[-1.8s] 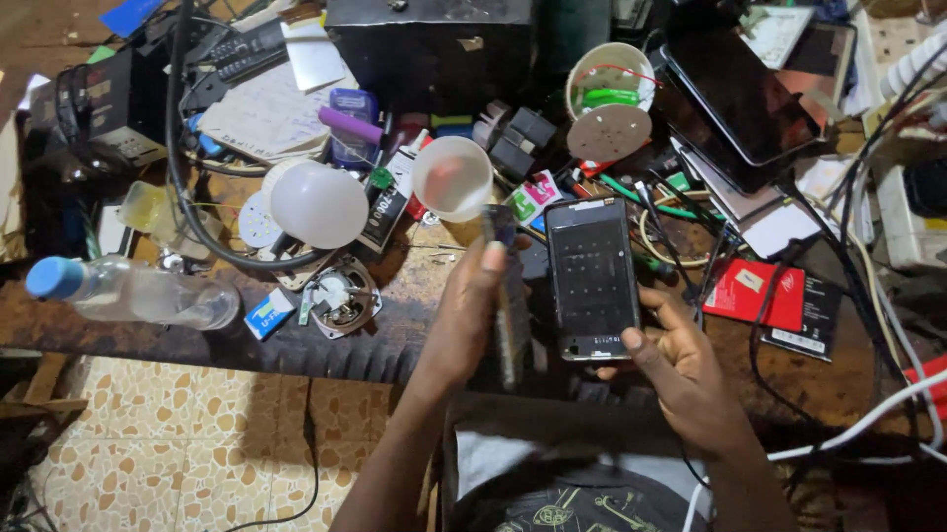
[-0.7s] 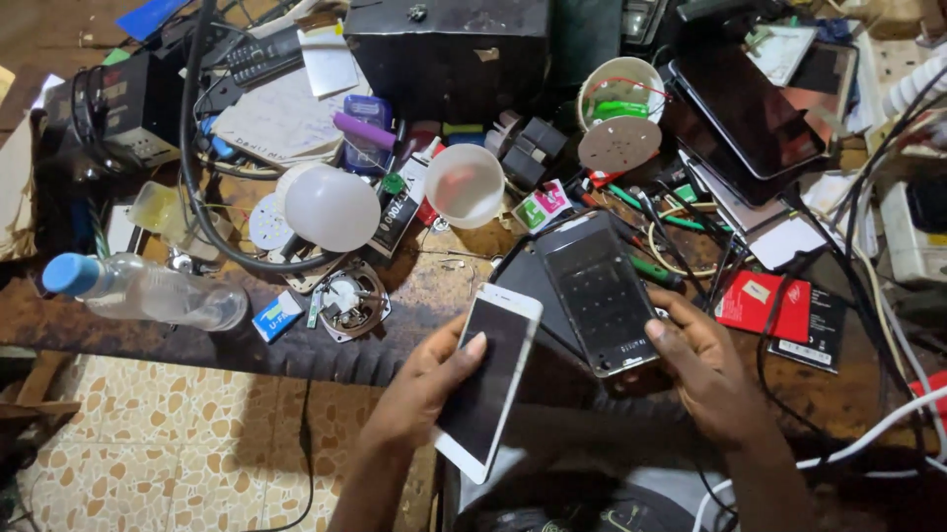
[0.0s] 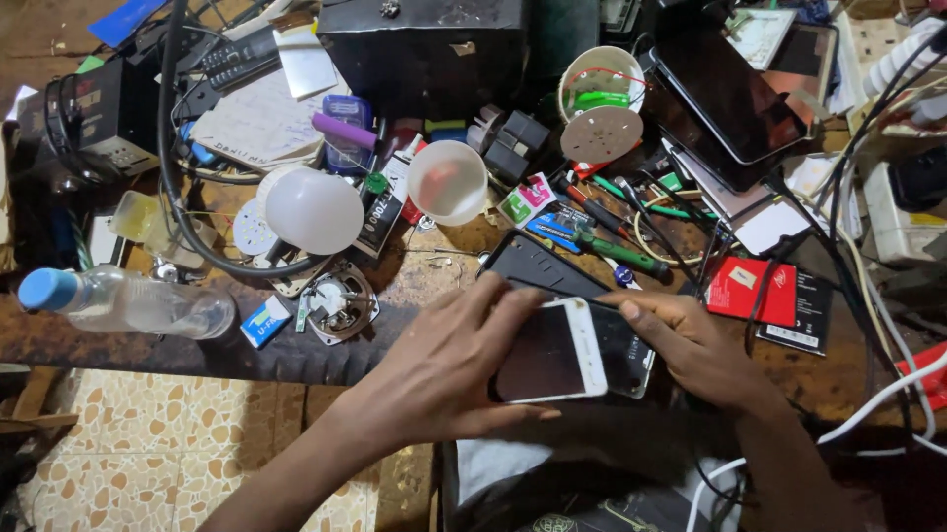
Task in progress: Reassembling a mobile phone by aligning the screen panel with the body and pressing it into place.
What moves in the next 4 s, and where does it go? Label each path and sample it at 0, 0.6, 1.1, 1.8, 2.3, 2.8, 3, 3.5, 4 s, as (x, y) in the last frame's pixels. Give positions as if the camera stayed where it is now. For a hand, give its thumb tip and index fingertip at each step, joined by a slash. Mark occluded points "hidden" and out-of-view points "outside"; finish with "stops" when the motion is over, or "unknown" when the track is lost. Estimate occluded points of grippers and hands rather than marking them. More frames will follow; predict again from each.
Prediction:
white-fronted phone with exposed battery: (530, 352) (564, 358) (561, 361) (575, 365) (546, 369) (564, 392) (573, 380) (555, 356) (623, 404)
dark phone back housing: (621, 355) (643, 369) (640, 369) (643, 377) hidden hidden hidden hidden hidden
left hand: (555, 416)/(541, 301) (569, 421)/(605, 297) (564, 425)/(591, 306) (577, 426)/(600, 302) (544, 363)/(510, 349) (557, 372)/(541, 386) (552, 356)/(555, 373) (537, 330)/(560, 345) (599, 420)/(599, 389)
right hand: (624, 307)/(585, 308) (626, 303)/(585, 314) (621, 305)/(580, 323) (601, 326)/(567, 327) (600, 369)/(621, 316) (627, 355)/(603, 346) (637, 321)/(609, 287) (627, 300)/(586, 285) (667, 332)/(634, 333)

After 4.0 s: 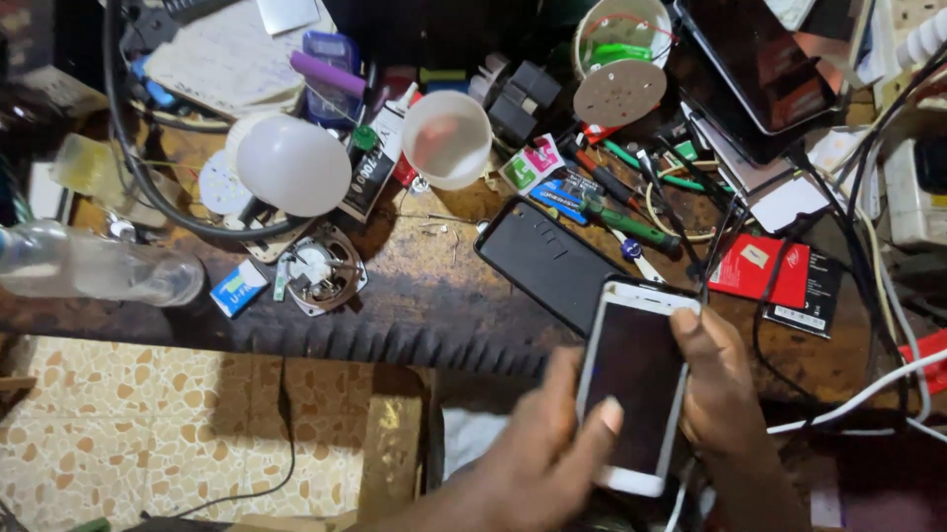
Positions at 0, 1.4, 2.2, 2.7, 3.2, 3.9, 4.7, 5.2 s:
white-fronted phone with exposed battery: (633, 387) (624, 375) (610, 382) (545, 324) (543, 321) (537, 309) (542, 308) (554, 314)
left hand: (615, 406)/(612, 372) (612, 404)/(617, 358) (594, 394)/(577, 388) (532, 340)/(535, 299) (535, 340)/(534, 291) (525, 321)/(536, 283) (535, 321)/(542, 282) (545, 325)/(554, 286)
right hand: (681, 313)/(643, 312) (656, 294)/(642, 308) (664, 356)/(629, 339) (572, 394)/(563, 392) (577, 380)/(577, 404) (566, 384)/(560, 384) (572, 380)/(593, 422) (589, 359)/(600, 396)

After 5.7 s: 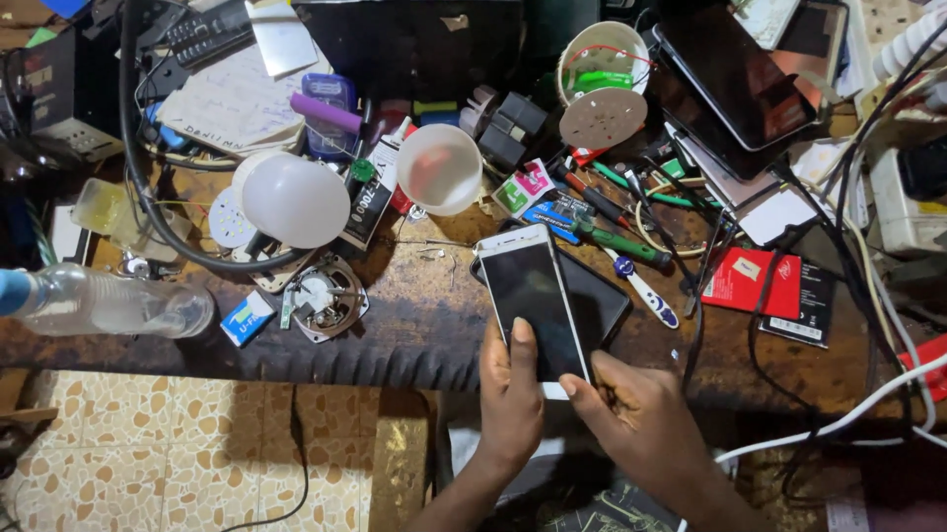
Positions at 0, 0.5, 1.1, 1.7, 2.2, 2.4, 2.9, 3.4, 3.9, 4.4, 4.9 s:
white-fronted phone with exposed battery: (536, 312) (532, 315) (551, 313) (595, 353) (632, 430) (626, 435) (613, 444) (613, 448) (613, 447) (630, 446) (638, 446)
left hand: (520, 323)/(532, 289) (521, 329)/(522, 289) (536, 335)/(535, 297) (536, 374)/(531, 369) (612, 436)/(624, 411) (604, 442)/(613, 418) (583, 448)/(602, 428) (577, 454)/(590, 430) (592, 460)/(605, 430) (614, 446)/(620, 423) (620, 440)/(627, 422)
right hand: (567, 380)/(608, 412) (573, 381)/(617, 413) (604, 372)/(613, 405) (683, 350)/(684, 348) (638, 450)/(650, 421) (621, 451)/(658, 419) (635, 450)/(650, 428) (624, 459)/(641, 423) (646, 458)/(645, 424) stops

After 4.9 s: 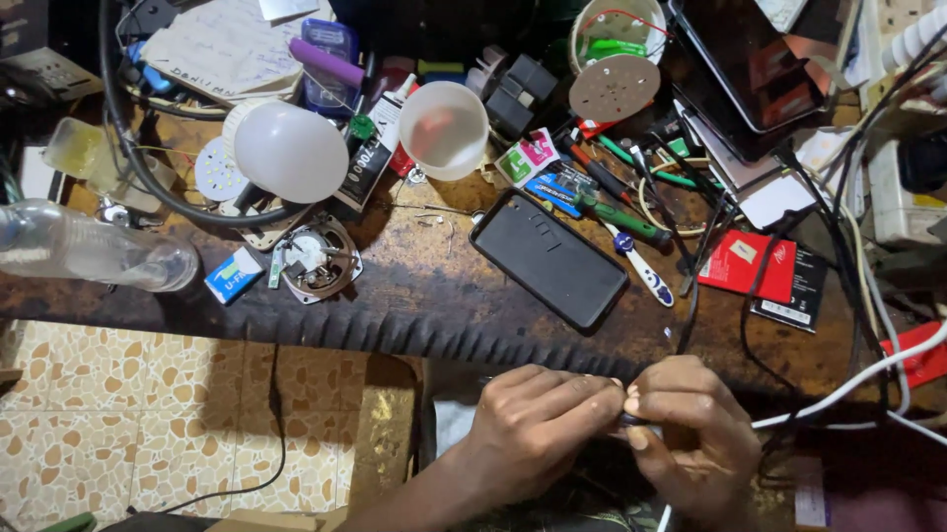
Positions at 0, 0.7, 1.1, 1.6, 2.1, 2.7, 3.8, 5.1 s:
white-fronted phone with exposed battery: (629, 423) (589, 484) (605, 474) (614, 460) (606, 436) (560, 390) (641, 380) (564, 205)
left hand: (614, 415)/(620, 399) (587, 481)/(589, 484) (603, 472)/(594, 472) (612, 458)/(603, 461) (586, 399)/(602, 395) (508, 329)/(515, 321) (559, 362)/(594, 370) (602, 229)/(586, 194)
right hand: (634, 432)/(634, 405) (594, 498)/(615, 495) (609, 487)/(637, 484) (626, 473)/(660, 474) (604, 474)/(626, 471) (590, 458)/(621, 472) (673, 343)/(622, 350) (604, 292)/(594, 265)

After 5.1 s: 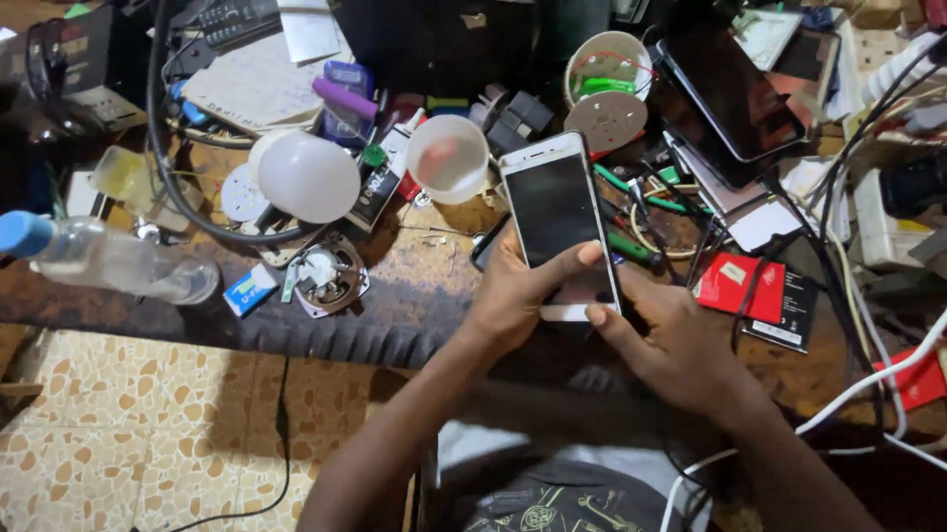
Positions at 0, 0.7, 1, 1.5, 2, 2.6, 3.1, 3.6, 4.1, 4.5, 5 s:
white-fronted phone with exposed battery: (559, 228) (572, 166) (563, 168) (574, 165) (593, 152) (592, 167) (606, 171) (604, 169) (582, 157) (583, 163) (593, 163)
left hand: (592, 249)/(580, 218) (619, 218)/(607, 187) (626, 203)/(614, 180) (618, 210)/(596, 173) (646, 186)/(597, 113) (641, 194)/(599, 139) (640, 198)/(607, 137) (647, 197)/(608, 146) (632, 187)/(584, 130) (630, 194)/(582, 138) (621, 180)/(594, 138)
right hand: (597, 308)/(589, 284) (627, 235)/(648, 278) (618, 245)/(619, 272) (630, 245)/(645, 277) (628, 250)/(640, 249) (620, 273)/(620, 251) (627, 268)/(615, 254) (628, 270)/(609, 249) (605, 253)/(635, 269) (607, 258)/(633, 273) (609, 263)/(623, 260)

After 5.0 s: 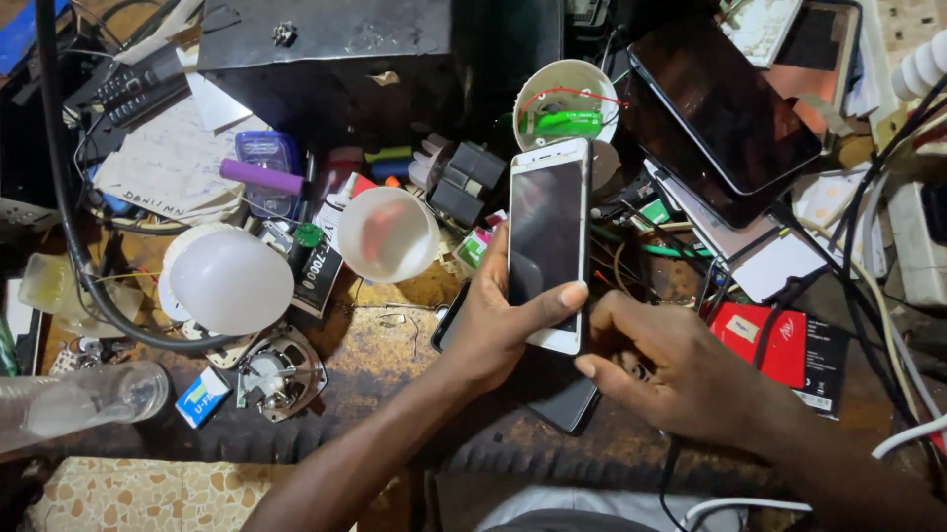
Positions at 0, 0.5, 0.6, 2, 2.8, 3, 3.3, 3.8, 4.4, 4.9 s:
white-fronted phone with exposed battery: (549, 245) (558, 253) (565, 262) (586, 342) (562, 271) (556, 270) (555, 278) (552, 284) stops
left hand: (578, 288)/(550, 206) (560, 307)/(526, 185) (553, 320)/(504, 181) (591, 374)/(581, 337) (555, 351)/(563, 300) (576, 357)/(554, 300) (569, 376)/(559, 320) (534, 348)/(546, 310) (523, 345)/(551, 309) (533, 376)/(555, 323)
right hand: (583, 364)/(600, 357) (613, 364)/(621, 305) (631, 349)/(631, 329) (640, 394)/(667, 380) (610, 371)/(614, 352) (607, 366)/(612, 343) (621, 376)/(628, 370) (623, 397)/(619, 397) (612, 371)/(606, 389) (632, 397)/(620, 403)

